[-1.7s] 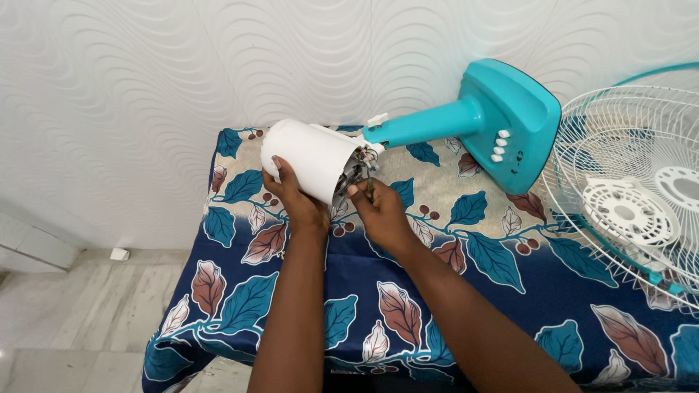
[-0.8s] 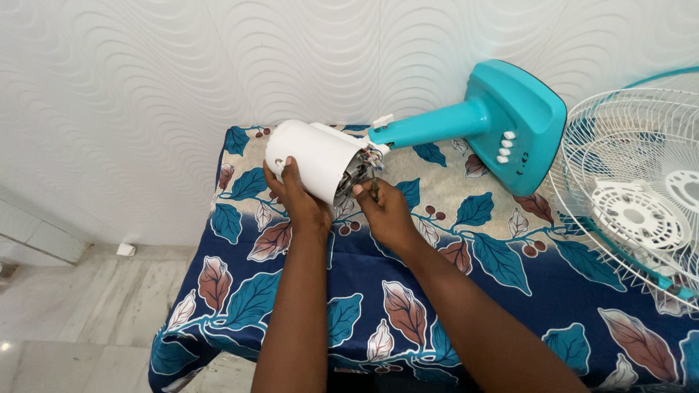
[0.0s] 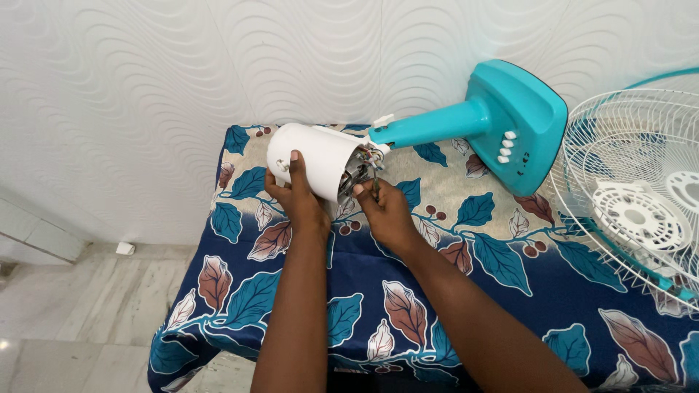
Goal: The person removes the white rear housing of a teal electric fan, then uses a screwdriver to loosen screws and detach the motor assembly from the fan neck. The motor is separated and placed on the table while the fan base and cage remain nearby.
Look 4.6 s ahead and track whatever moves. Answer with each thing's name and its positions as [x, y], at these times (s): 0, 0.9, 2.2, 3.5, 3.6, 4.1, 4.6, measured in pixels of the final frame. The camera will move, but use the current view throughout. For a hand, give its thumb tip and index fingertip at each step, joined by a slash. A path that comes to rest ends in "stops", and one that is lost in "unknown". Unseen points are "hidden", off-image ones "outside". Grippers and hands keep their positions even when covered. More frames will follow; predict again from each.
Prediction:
white motor housing: [313, 159] [308, 159] [304, 163] [223, 176] [220, 177] [261, 161] [338, 162]
grey fan motor: [357, 175] [355, 174] [353, 176] [332, 180] [332, 180] [344, 178] [344, 178]
green screwdriver: [375, 188] [371, 189] hidden [373, 194] [375, 193] [390, 183] [400, 175]
left hand: [295, 152]/[273, 160] [296, 154]/[265, 153] [267, 161]/[258, 165] [191, 212]/[187, 213] [186, 217]/[186, 212] [216, 200]/[220, 180] [284, 174]/[284, 149]
right hand: [356, 188]/[358, 197] [353, 192]/[355, 201] [351, 190]/[355, 199] [356, 193]/[366, 200] [358, 191]/[367, 199] [372, 178]/[373, 187] [383, 172]/[381, 166]

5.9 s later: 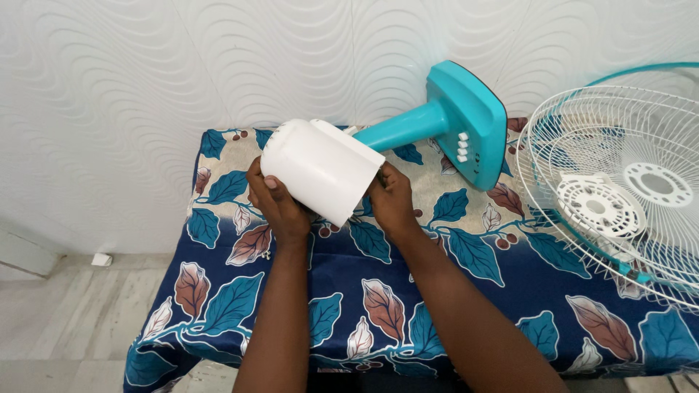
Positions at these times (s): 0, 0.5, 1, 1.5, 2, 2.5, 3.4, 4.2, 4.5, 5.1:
white motor housing: [321, 170] [328, 168] [404, 167] [551, 124] [624, 173] stops
grey fan motor: [317, 180] [317, 180] [317, 180] [317, 180] [317, 180] [317, 180] [332, 179] [316, 178] stops
green screwdriver: hidden hidden hidden hidden hidden hidden [368, 171] [366, 184] [369, 184] [419, 147]
left hand: [269, 179]/[273, 156] [277, 177]/[278, 154] [365, 188]/[340, 142] [501, 212]/[490, 152] [520, 204]/[521, 162] [458, 190]/[454, 161] [338, 173]/[334, 163] [288, 165]/[285, 157] [274, 169]/[266, 161] [277, 170]/[271, 170]
right hand: [363, 172]/[358, 160] [369, 170]/[365, 157] [433, 192]/[433, 179] [528, 187]/[510, 188] [579, 186]/[553, 183] [576, 182]/[546, 175] [364, 175]/[356, 163] [357, 187]/[357, 174] [362, 182]/[361, 178] [418, 150]/[403, 154]

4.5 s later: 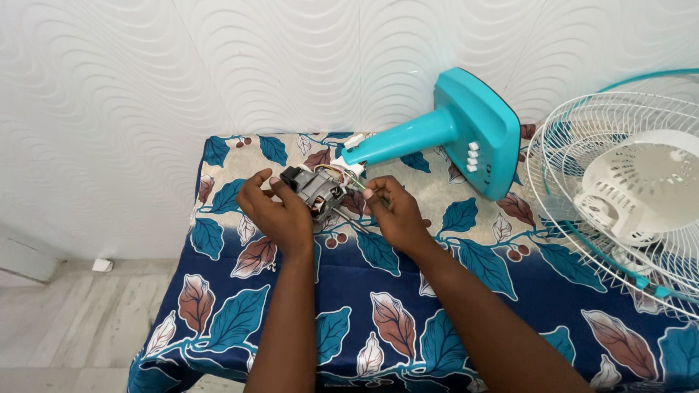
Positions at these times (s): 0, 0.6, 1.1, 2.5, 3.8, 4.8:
teal fan stand: [460, 128] [460, 128] [460, 128] [460, 128] [471, 131] [475, 133]
green screwdriver: [375, 195] [425, 157] [427, 180] [376, 195] [405, 178] [419, 171]
left hand: [277, 182]/[269, 173] [281, 182]/[274, 181] [279, 176]/[271, 176] [259, 185]/[272, 178] [289, 186]/[293, 191] [351, 193]/[305, 177]
right hand: [367, 194]/[366, 190] [424, 160]/[409, 164] [437, 158]/[415, 159] [356, 222]/[369, 209] [368, 193]/[392, 190] [393, 177]/[399, 183]

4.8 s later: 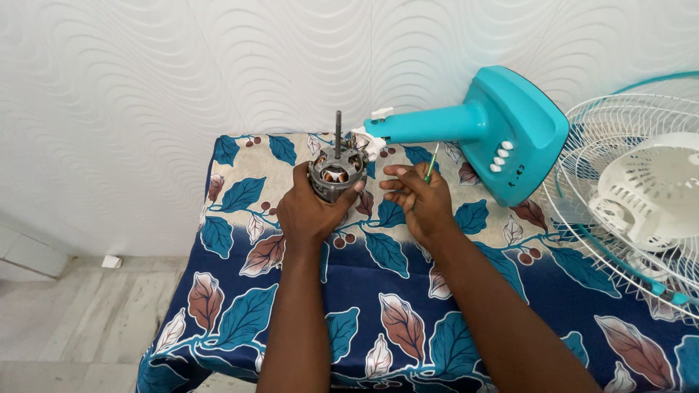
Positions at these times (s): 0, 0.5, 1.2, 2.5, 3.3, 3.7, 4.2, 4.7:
green screwdriver: [431, 166] [411, 174] [397, 179] [391, 184] [392, 177] [389, 178] [369, 203] [353, 206]
left hand: [362, 186]/[315, 169] [338, 163]/[321, 189] [323, 161]/[315, 196] [298, 170]/[300, 196] [300, 170]/[305, 194] [306, 170]/[307, 196] [314, 178]/[307, 195] [353, 216]/[341, 207]
right hand: [404, 171]/[410, 177] [386, 184]/[396, 187] [368, 197]/[389, 194] [361, 208]/[368, 194] [381, 183]/[372, 190] [381, 188]/[375, 198] [360, 198]/[365, 196] [366, 196]/[355, 199]

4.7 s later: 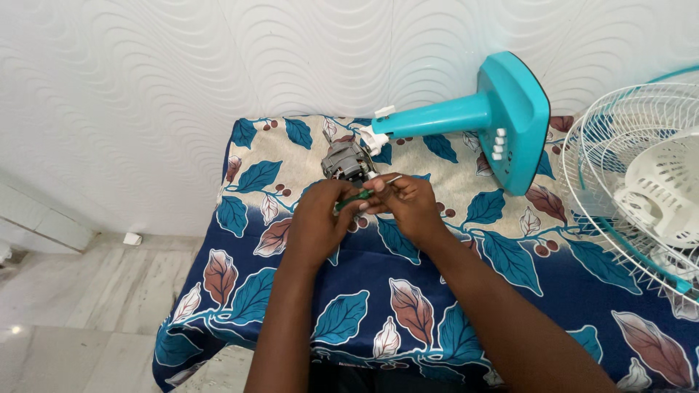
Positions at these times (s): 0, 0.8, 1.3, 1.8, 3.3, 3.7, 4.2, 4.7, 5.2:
green screwdriver: [365, 194] [316, 211] [317, 210] [318, 211] [327, 208] [321, 214] [325, 211] [323, 212] [334, 209]
left hand: [365, 204]/[352, 195] [319, 219]/[318, 204] [321, 217]/[320, 203] [320, 217]/[321, 202] [321, 209]/[316, 212] [333, 219]/[314, 210] [328, 212]/[321, 210] [332, 214]/[319, 210] [329, 205]/[325, 210]
right hand: [378, 185]/[367, 188] [360, 206]/[370, 164] stops

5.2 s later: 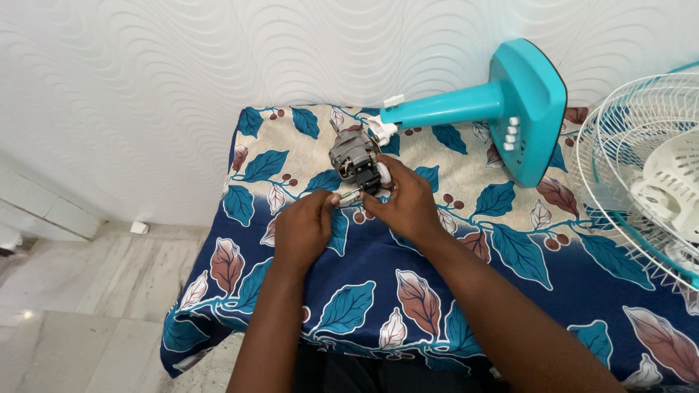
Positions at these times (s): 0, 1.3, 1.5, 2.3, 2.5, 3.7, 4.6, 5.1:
green screwdriver: [341, 200] [347, 195] [347, 195] [329, 188] [324, 194] [336, 198] stops
left hand: [336, 196]/[332, 201] [344, 198]/[339, 196] [344, 199]/[340, 195] [319, 204]/[324, 181] [316, 201]/[320, 185] [323, 200]/[326, 198] stops

